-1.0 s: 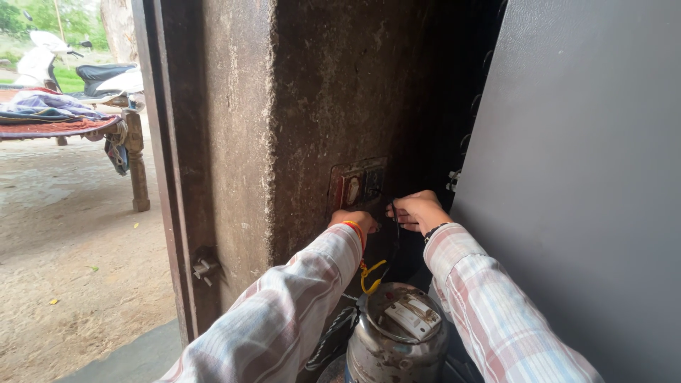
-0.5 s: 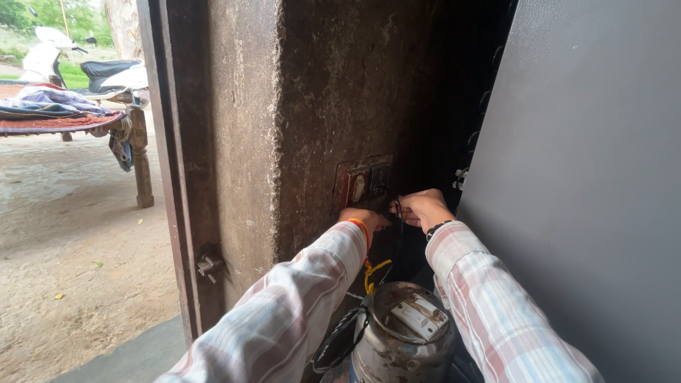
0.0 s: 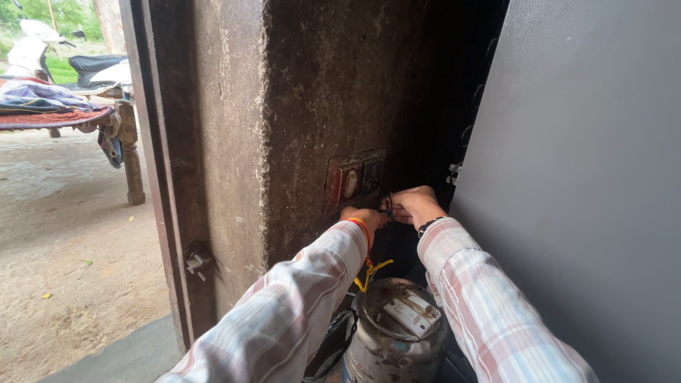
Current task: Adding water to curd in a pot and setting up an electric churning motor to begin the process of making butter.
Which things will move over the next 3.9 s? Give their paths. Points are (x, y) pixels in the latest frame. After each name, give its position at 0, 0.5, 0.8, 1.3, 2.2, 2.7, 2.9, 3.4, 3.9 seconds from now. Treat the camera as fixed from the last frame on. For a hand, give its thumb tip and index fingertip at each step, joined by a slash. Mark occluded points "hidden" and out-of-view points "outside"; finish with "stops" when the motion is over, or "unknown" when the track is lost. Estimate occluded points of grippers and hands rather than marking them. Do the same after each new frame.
twisted power cord with yellow end: (368, 270) (372, 268) (373, 264) (371, 268) (359, 270) (342, 289) (317, 302) (313, 325) (301, 341)
black wire with blue tip: (388, 205) (391, 210) (393, 209) (392, 212) (401, 209) (423, 231) (438, 253) (429, 285) (449, 342)
left hand: (386, 215)/(380, 221) (386, 219)/(378, 223) (387, 217)/(380, 222) (386, 219)/(384, 221) (375, 228)/(365, 230) (359, 242)/(350, 245) (326, 253)/(319, 257) (327, 282)/(320, 289) (307, 303)/(300, 311)
right hand: (387, 193)/(389, 197) (396, 202)/(395, 202) (397, 202)/(397, 205) (396, 208)/(396, 208) (403, 209)/(401, 216) (426, 235)/(421, 242) (444, 254)/(437, 262) (434, 288)/(431, 290) (459, 337)/(447, 350)

